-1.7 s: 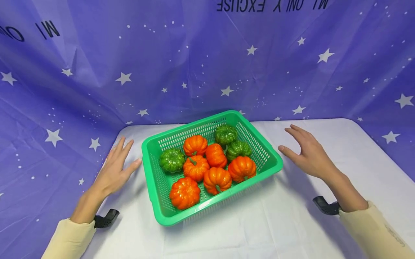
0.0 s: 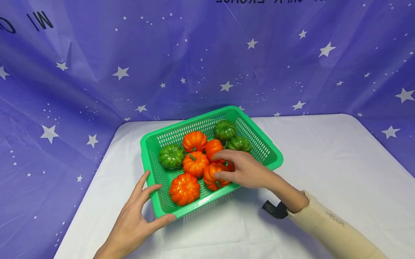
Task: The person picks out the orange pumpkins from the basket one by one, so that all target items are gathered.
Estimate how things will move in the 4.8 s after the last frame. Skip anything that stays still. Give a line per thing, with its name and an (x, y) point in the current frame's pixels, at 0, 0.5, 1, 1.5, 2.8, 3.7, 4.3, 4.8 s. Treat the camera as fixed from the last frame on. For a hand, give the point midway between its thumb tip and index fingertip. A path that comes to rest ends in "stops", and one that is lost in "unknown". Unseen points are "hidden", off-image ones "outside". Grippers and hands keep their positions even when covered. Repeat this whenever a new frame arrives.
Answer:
orange pumpkin: (216, 177) (217, 177) (216, 177) (216, 177) (215, 168) (237, 161) (255, 166) (274, 162)
right hand: (212, 167) (210, 170) (212, 173) (212, 172) (214, 164) (241, 155) (259, 160) (282, 160)

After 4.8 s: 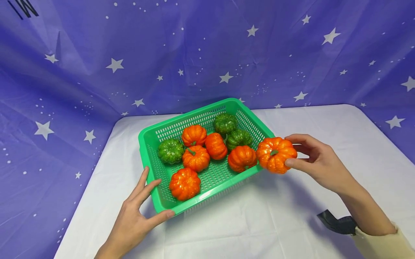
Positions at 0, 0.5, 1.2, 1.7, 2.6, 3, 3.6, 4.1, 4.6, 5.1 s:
orange pumpkin: (276, 155) (296, 146) (305, 143) (300, 144) stops
right hand: (284, 153) (307, 147) (309, 142) (305, 140) (306, 140) (306, 140) (307, 139) (314, 141) (292, 143) (256, 147)

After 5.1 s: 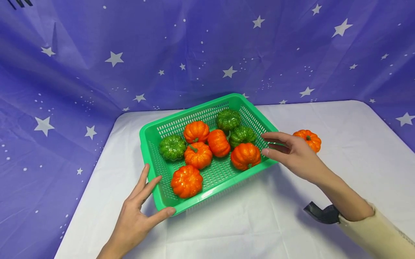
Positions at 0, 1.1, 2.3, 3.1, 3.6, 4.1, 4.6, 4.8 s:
orange pumpkin: (246, 156) (246, 156) (241, 157) (240, 154) (240, 148) (244, 142) (255, 141) (258, 142)
right hand: (261, 145) (241, 148) (238, 148) (239, 146) (242, 142) (249, 135) (261, 134) (267, 135)

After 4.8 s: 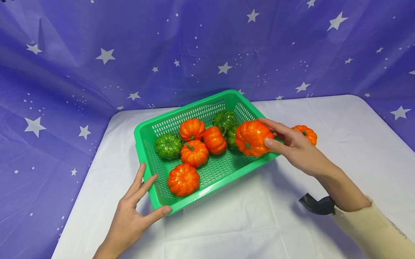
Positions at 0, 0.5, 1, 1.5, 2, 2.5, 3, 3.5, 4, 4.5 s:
orange pumpkin: (254, 138) (263, 142) (274, 146) (285, 153) (298, 155) (311, 156) (320, 157) (337, 147) (339, 139) (334, 136)
right hand: (263, 131) (272, 134) (284, 136) (294, 151) (310, 153) (320, 150) (328, 155) (345, 146) (347, 137) (343, 132)

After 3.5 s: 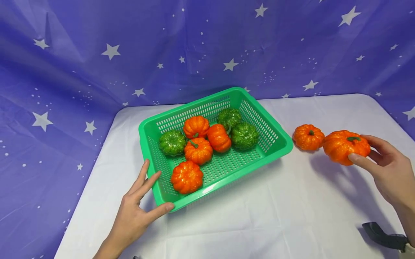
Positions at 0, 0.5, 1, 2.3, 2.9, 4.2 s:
orange pumpkin: (346, 147) (348, 139) (343, 136) (341, 139) stops
right hand: (354, 146) (357, 138) (352, 132) (350, 135) (350, 135) (312, 138)

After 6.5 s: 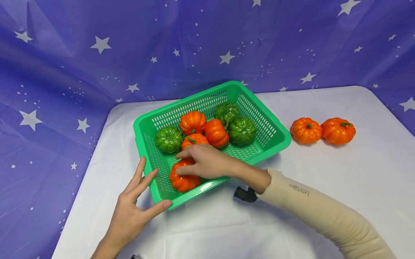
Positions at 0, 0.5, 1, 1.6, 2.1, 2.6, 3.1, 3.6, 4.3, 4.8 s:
orange pumpkin: (184, 175) (186, 176) (185, 175) (181, 171) (179, 161) (192, 154) (211, 157) (217, 158) (227, 156) (240, 155)
right hand: (174, 166) (177, 171) (175, 172) (173, 168) (175, 151) (192, 146) (213, 152) (221, 158) (231, 158) (245, 152)

